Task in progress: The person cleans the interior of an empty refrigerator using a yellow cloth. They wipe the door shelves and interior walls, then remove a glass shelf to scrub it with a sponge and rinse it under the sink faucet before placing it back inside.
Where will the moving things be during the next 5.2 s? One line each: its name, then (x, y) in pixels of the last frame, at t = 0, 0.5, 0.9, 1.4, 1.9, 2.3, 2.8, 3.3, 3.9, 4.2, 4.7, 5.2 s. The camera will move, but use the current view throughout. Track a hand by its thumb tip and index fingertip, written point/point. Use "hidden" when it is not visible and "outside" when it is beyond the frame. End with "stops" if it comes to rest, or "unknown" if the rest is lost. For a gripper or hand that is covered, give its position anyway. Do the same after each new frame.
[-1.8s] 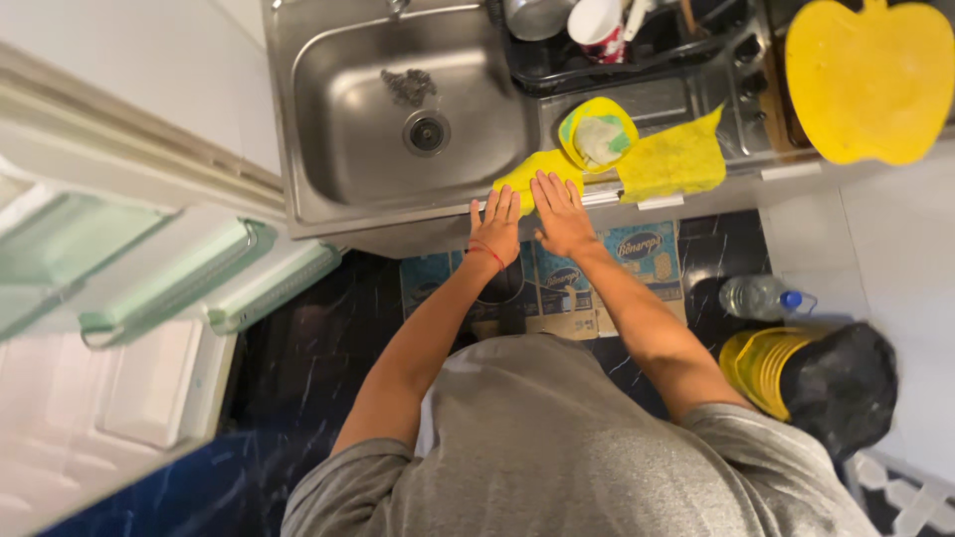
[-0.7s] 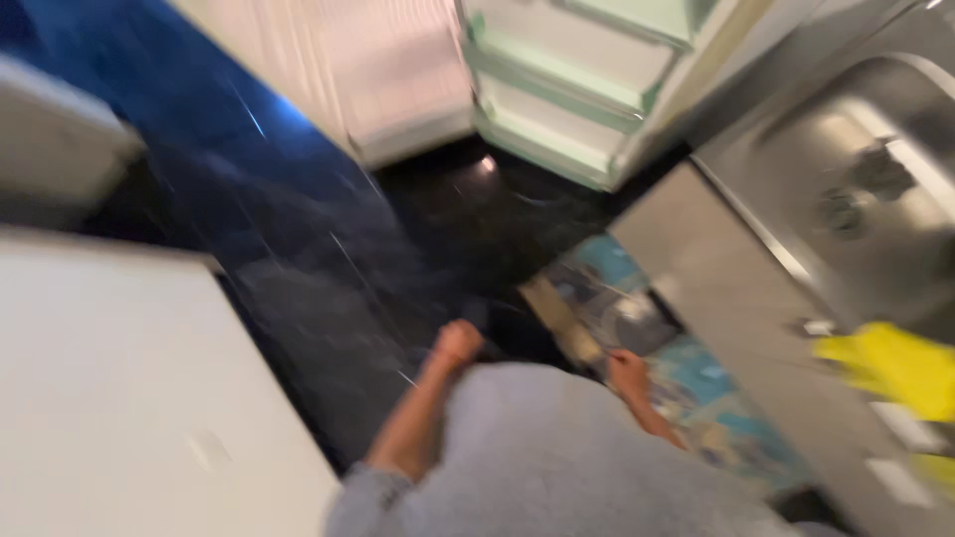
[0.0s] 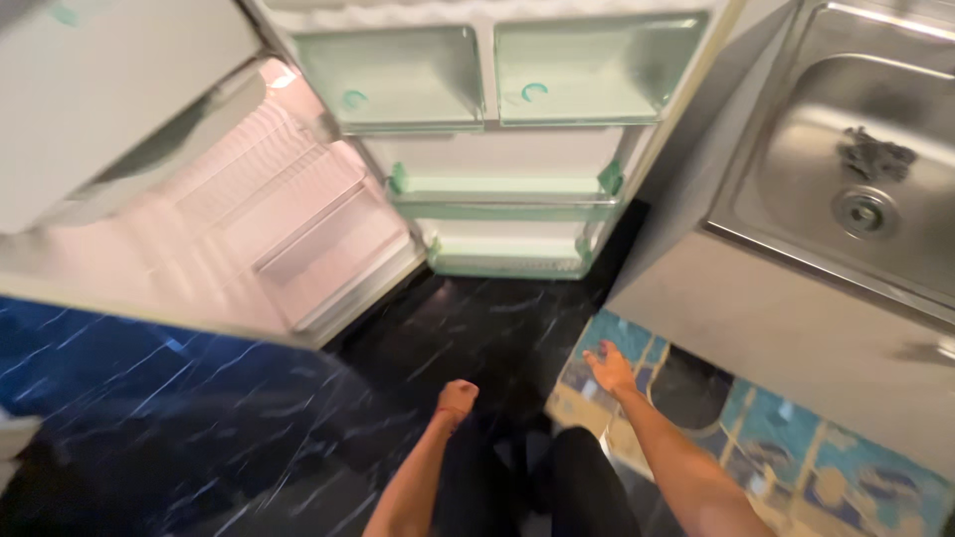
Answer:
clear green slotted fridge door shelf: (507, 261) (507, 261) (509, 261) (515, 255) (538, 300) (625, 302) (876, 299) outside outside (924, 241) (947, 242) outside
soapy white-green sponge: outside outside outside outside outside outside outside outside outside outside outside (930, 216)
left hand: (480, 384)/(479, 384) (437, 252)/(421, 255) (438, 250)/(426, 253) (436, 249)/(428, 250) (427, 288)/(412, 288) (464, 259)/(461, 262) (679, 222)/(670, 222) (775, 197)/(768, 147) (784, 164)/(779, 157) (788, 162)/(781, 154) (792, 162)/(779, 153) (783, 168)/(784, 159)
right hand: (582, 350)/(600, 341) (578, 259)/(592, 255) (576, 264)/(593, 256) (590, 257)/(608, 243) (674, 312)/(679, 308) (839, 366)/(822, 355) outside outside outside outside outside outside

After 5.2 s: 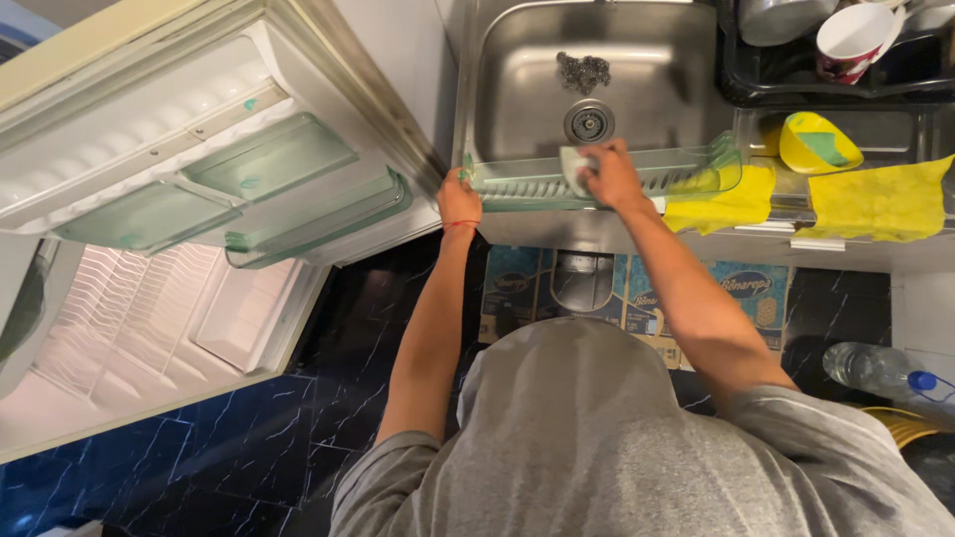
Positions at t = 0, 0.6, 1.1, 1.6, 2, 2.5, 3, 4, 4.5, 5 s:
soapy white-green sponge: (576, 169) (492, 181) (484, 182) (479, 176) (482, 172) (478, 169) (540, 183) (541, 185) (592, 164) (645, 160)
right hand: (581, 174)/(579, 154) (500, 188)/(490, 181) (482, 182)/(485, 177) (481, 171)/(479, 168) (483, 166)/(475, 156) (477, 172)/(474, 157) (526, 182)/(525, 174) (543, 190)/(535, 187) (576, 186)/(591, 175) (649, 179)/(659, 160)

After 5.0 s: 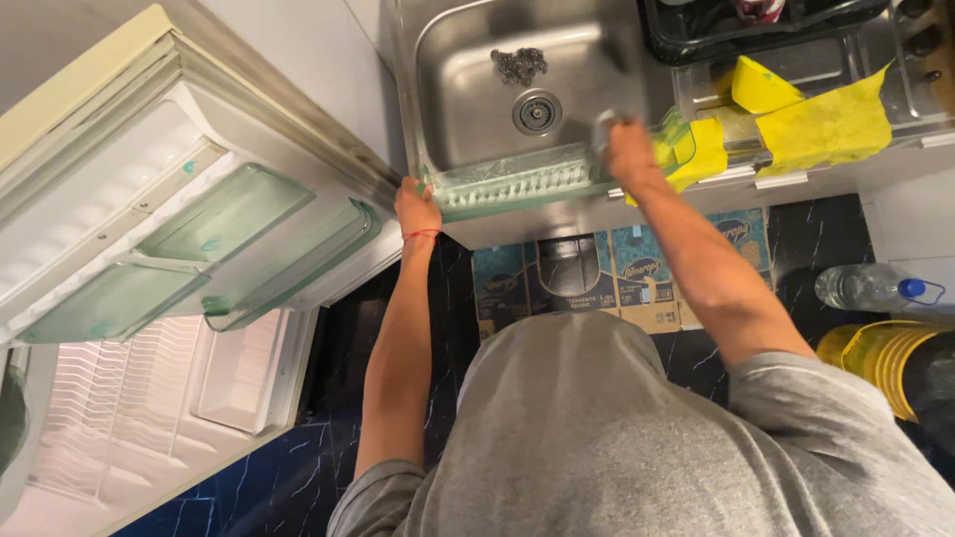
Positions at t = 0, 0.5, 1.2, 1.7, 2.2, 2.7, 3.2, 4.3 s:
clear green slotted fridge door shelf: (552, 175) (545, 168) (539, 168) (530, 156) (525, 153) (517, 158) (511, 169) (506, 148)
soapy white-green sponge: (603, 134) (541, 150) (620, 157) (527, 157) (494, 173) (501, 180) (533, 133) (490, 142)
left hand: (428, 187)/(418, 187) (411, 168)/(405, 171) (403, 183)/(400, 176) (410, 178)/(406, 173) (406, 180)/(399, 172) (449, 204)/(427, 198) (452, 202)/(436, 207) (424, 176)/(436, 199)
right hand: (610, 152)/(616, 131) (537, 169)/(544, 152) (637, 161)/(638, 164) (538, 177)/(528, 164) (503, 195)/(493, 171) (513, 190)/(500, 178) (524, 153)/(530, 125) (488, 156)/(495, 136)

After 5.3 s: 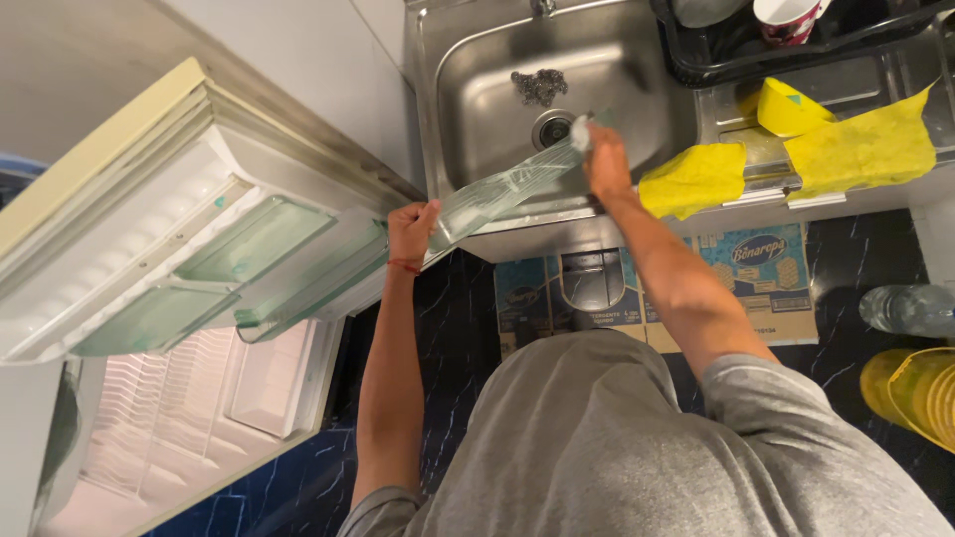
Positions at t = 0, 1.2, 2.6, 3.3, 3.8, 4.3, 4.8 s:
clear green slotted fridge door shelf: (515, 186) (508, 172) (514, 163) (502, 179) (500, 178) (494, 174) (497, 168)
soapy white-green sponge: (580, 134) (589, 115) (461, 218) (484, 184) (495, 176) (543, 115) (480, 176)
left hand: (438, 200)/(430, 227) (420, 183)/(413, 217) (425, 197)/(443, 216) (403, 217)/(418, 235) (450, 228)/(432, 219) stops
right hand: (590, 160)/(586, 125) (593, 130)/(593, 109) (471, 227)/(458, 210) (483, 208)/(472, 186) (500, 190)/(486, 174) (549, 137)/(534, 119) (493, 197)/(470, 184)

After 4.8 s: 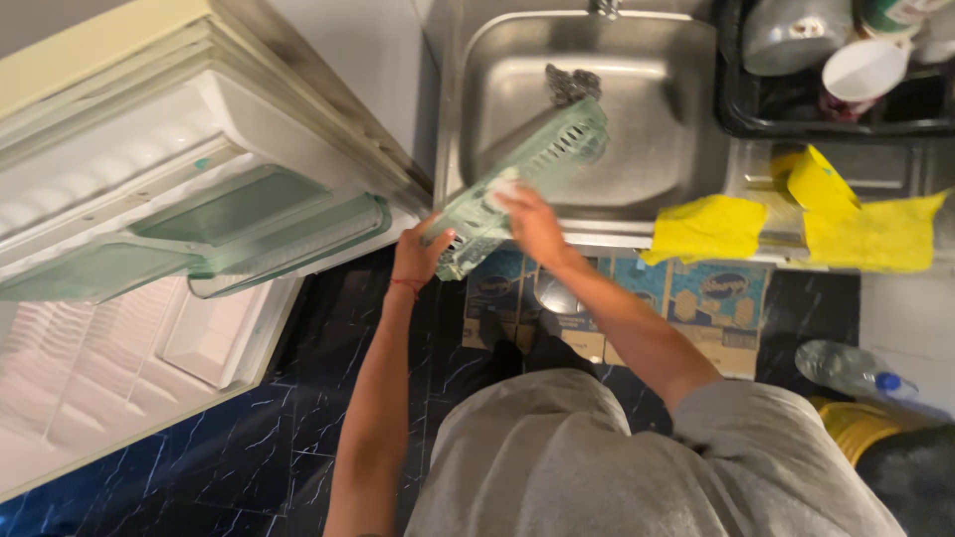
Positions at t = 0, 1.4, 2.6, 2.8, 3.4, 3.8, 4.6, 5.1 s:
clear green slotted fridge door shelf: (519, 182) (523, 189) (518, 196) (513, 194) (545, 206) (531, 191) (532, 166) (577, 186)
soapy white-green sponge: (501, 189) (485, 241) (506, 158) (545, 144) (474, 176) (586, 184) (699, 176) (853, 170)
left hand: (455, 232)/(442, 214) (446, 198)/(447, 207) (459, 249)/(437, 199) (448, 241)/(426, 196) (436, 216)/(421, 200) (407, 204)/(394, 194) (448, 224)/(405, 190) (453, 208)/(432, 199)
right hand: (509, 214)/(489, 196) (489, 275)/(477, 257) (513, 188)/(500, 166) (546, 173)/(538, 149) (479, 210)/(467, 182) (604, 216)/(582, 192) (702, 201)/(708, 177) (869, 197)/(889, 175)

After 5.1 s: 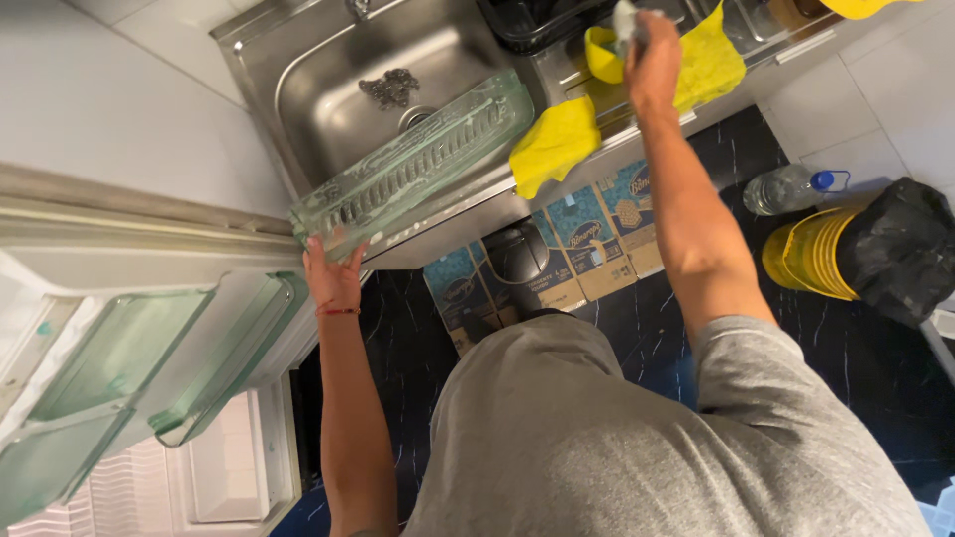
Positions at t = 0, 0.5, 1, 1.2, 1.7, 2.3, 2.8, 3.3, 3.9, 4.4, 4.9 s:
clear green slotted fridge door shelf: (415, 164) (415, 169) (411, 167) (401, 151) (376, 152) (374, 141) (369, 143) (380, 137) (345, 142) (344, 133) (355, 132)
soapy white-green sponge: (627, 25) (603, 67) (609, 73) stops
left hand: (311, 241)/(304, 244) (315, 242)/(309, 252) (318, 243)/(325, 249) (306, 233)/(319, 240) (295, 209)/(308, 221) (279, 202)/(298, 203) (281, 194)/(300, 201) (282, 195)/(305, 204) (267, 186)/(275, 207) (269, 161)/(256, 175) (261, 160)/(255, 169)
right hand: (634, 40)/(635, 14) (582, 84)/(590, 66) (520, 117)/(516, 99) (460, 154)/(456, 128) (396, 85)/(393, 50) (342, 38)/outside (336, 46)/(330, 13) (348, 75)/(349, 81) (343, 62)/(333, 65) (394, 128)/(394, 122) (400, 132)/(409, 134)

